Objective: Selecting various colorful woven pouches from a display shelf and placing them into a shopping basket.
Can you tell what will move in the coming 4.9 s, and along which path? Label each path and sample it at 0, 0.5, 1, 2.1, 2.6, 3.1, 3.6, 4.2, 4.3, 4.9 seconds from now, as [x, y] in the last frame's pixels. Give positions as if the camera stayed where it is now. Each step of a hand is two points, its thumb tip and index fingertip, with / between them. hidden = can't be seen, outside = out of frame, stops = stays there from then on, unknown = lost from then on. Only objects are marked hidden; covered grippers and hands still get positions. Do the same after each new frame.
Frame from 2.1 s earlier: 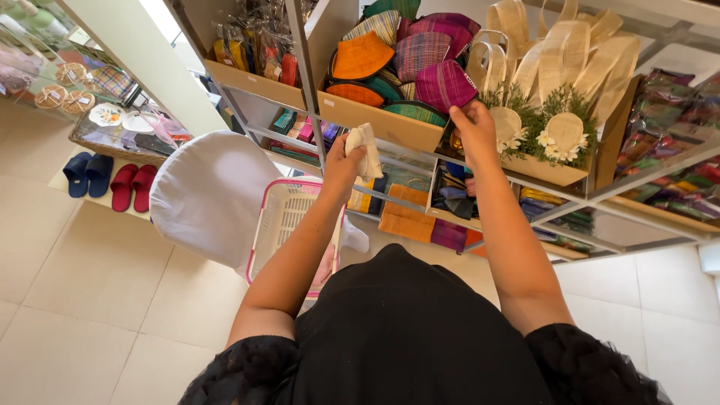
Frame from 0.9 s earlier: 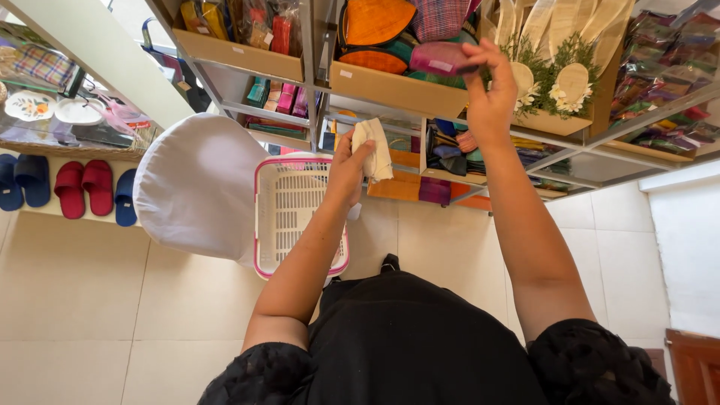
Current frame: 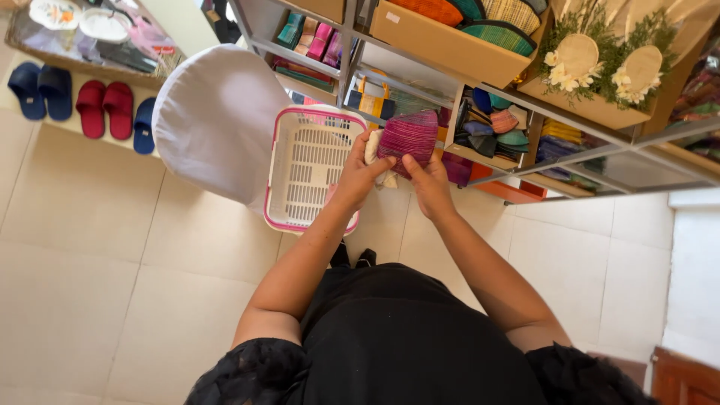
cream cloth: [378, 160] [357, 203] [298, 189] [294, 215] [294, 215] [294, 215] [294, 215] [294, 215] [294, 215] hidden
magenta striped woven pouch: [408, 141] [400, 176] [338, 177] [291, 167] [277, 160] [288, 129] stops
left hand: [395, 161]/[379, 130] [355, 209]/[352, 180] [293, 199]/[292, 186] [270, 183]/[273, 177] [274, 171]/[269, 166] [270, 157]/[267, 151] [279, 164]/[284, 154] [320, 152]/[330, 142] [331, 149]/[341, 139] [421, 142]/[426, 130]
right hand: [404, 156]/[413, 137] [399, 186]/[407, 170] [342, 186]/[355, 180] [298, 176]/[315, 173] [288, 167]/[303, 160] [290, 153]/[308, 145] [315, 179]/[321, 177] [377, 176]/[380, 167] [386, 175]/[389, 166] [472, 166]/[474, 154]

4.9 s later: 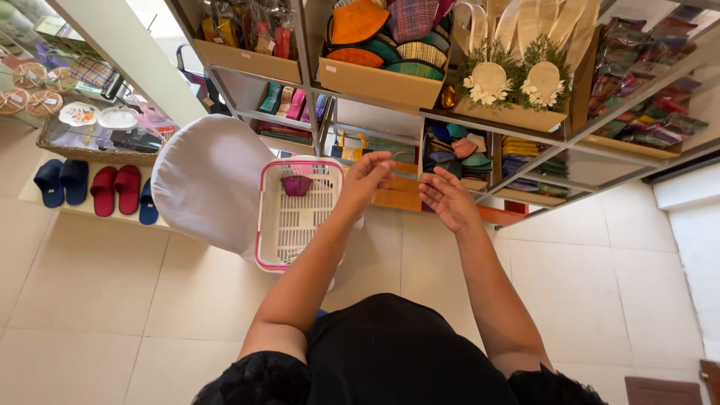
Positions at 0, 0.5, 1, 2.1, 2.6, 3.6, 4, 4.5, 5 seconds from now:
orange woven pouch: [358, 21] [358, 21] [352, 17] [393, 3] [383, 25] [394, 68] [413, 141] [394, 225] [315, 233]
purple plaid woven pouch: [412, 18] [412, 18] [412, 18] hidden outside [443, 50] [450, 122] [404, 202] [322, 213]
left hand: [385, 165]/[388, 155] [354, 111]/[356, 101] [337, 49]/[334, 34] [372, 7]/outside [373, 21]/outside [375, 71]/[348, 37] [397, 147]/[370, 109] [379, 231]/[368, 212] [302, 237]/[300, 228]
right hand: [436, 180]/[437, 171] [420, 126]/[423, 114] [386, 34]/[379, 3] outside outside/[413, 9] [433, 87]/[439, 84] [456, 149]/[442, 148] [401, 235]/[408, 225] [318, 238]/[328, 232]

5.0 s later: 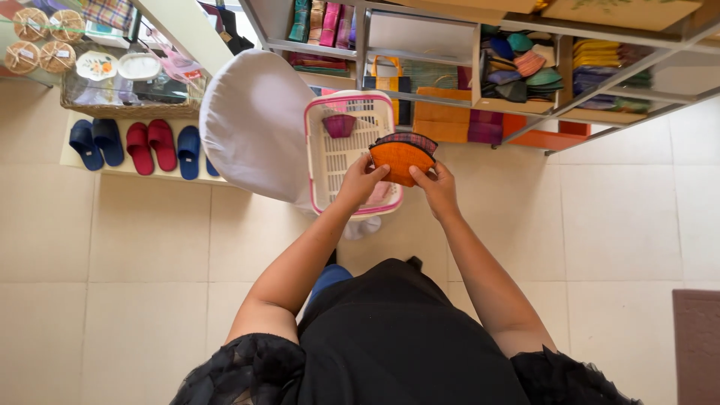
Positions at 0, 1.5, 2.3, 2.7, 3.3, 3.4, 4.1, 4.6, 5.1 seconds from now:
orange woven pouch: [402, 162] [359, 129] [363, 115] stops
purple plaid woven pouch: [409, 139] [359, 113] [371, 129] stops
left hand: [388, 168]/[383, 158] [348, 130]/[342, 129] [353, 128]/[356, 118] [402, 110]/[410, 98] [549, 114]/[555, 100] [555, 108]/[562, 93] outside outside outside
right hand: [410, 167]/[417, 160] [362, 121]/[374, 122] [393, 135]/[395, 129] [456, 133]/[455, 123] [592, 139]/[585, 126] [600, 134]/[594, 121] outside outside outside

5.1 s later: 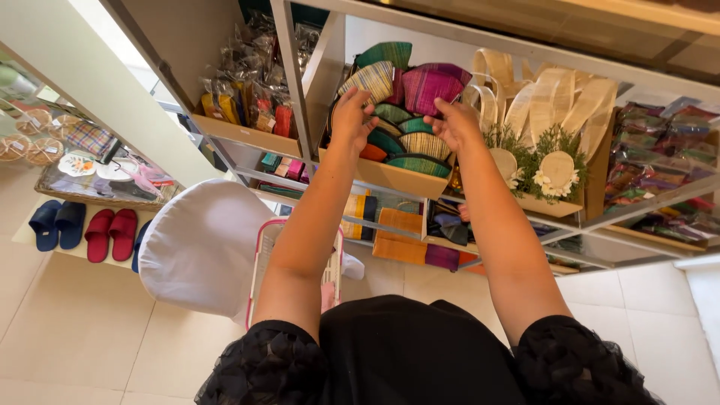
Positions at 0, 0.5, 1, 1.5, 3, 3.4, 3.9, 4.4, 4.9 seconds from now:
magenta woven pouch: [432, 90] [410, 72] [377, 78] [399, 85] [430, 327] [379, 330] [262, 318] [262, 295] [264, 260]
beige striped woven pouch: [369, 82] [366, 86] [379, 72] [394, 54] [424, 295] [372, 301] [266, 294] [264, 277] [263, 248]
left hand: [366, 89]/[354, 88] [365, 82]/[357, 92] [346, 72]/[365, 89] [368, 85]/[379, 88] [404, 323]/[390, 290] [358, 332]/[342, 298] [249, 320]/[246, 294] [249, 303]/[246, 284] [253, 271]/[248, 261]
right hand: [440, 98]/[447, 101] [417, 82]/[422, 83] [382, 74]/[397, 76] [413, 103]/[411, 91] [437, 332]/[443, 315] [388, 331]/[391, 321] [266, 323]/[278, 315] [271, 298]/[284, 290] [273, 263]/[285, 260]

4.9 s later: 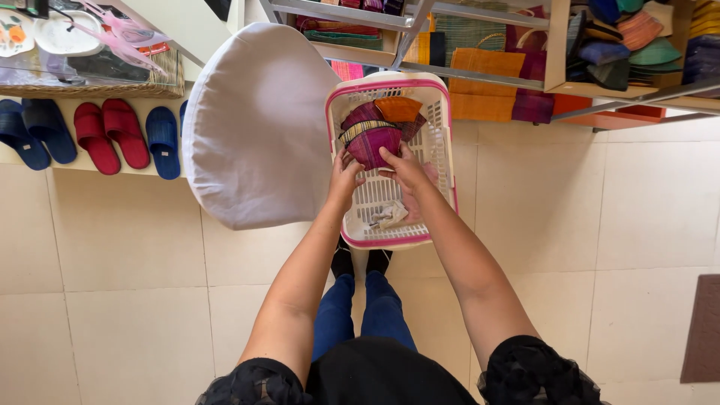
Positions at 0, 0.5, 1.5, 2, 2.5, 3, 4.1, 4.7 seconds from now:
magenta woven pouch: [375, 146] [362, 115] [375, 104] stops
beige striped woven pouch: [366, 127] [357, 101] [376, 116] stops
left hand: [365, 163]/[345, 146] [355, 132]/[339, 129] [389, 201]/[400, 188] [459, 236]/[473, 218] outside outside outside outside
right hand: [380, 147]/[388, 139] [371, 130]/[387, 121] [441, 200]/[443, 195] [538, 242]/[547, 226] outside outside outside outside

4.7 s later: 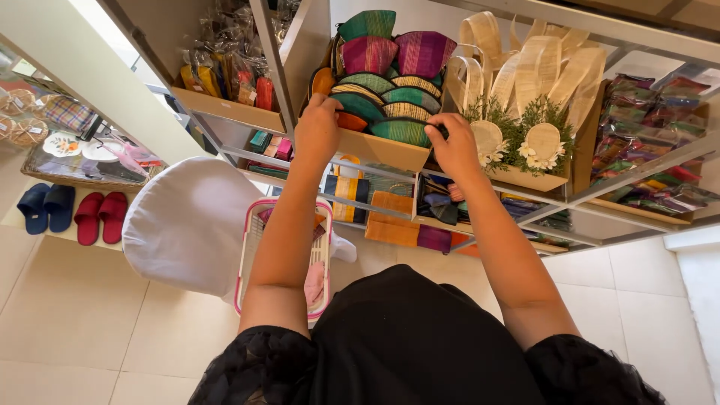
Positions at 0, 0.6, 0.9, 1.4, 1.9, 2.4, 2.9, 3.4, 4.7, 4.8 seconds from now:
orange woven pouch: [350, 120] [373, 109] [379, 118] [372, 122] [382, 135] [393, 164] [428, 209] [436, 281] [249, 285] [243, 286]
green woven pouch: [401, 132] [432, 108] [428, 111] [428, 115] [422, 120] [420, 146] [441, 187] [403, 267] [205, 279] [199, 278]
left hand: [333, 117]/[339, 112] [356, 100]/[364, 92] [365, 102]/[373, 96] [352, 105]/[360, 101] [358, 114]/[366, 108] [370, 139]/[380, 134] [412, 198]/[420, 191] [411, 300]/[402, 271] [201, 310]/[186, 279] [194, 309]/[180, 278]
right hand: [427, 126]/[428, 122] [469, 108]/[467, 107] [463, 105]/[461, 105] [433, 124]/[441, 116] [420, 134]/[428, 123] [412, 164]/[413, 152] [406, 235]/[434, 196] [436, 303]/[448, 285] [219, 311]/[242, 290] [209, 311]/[237, 292]

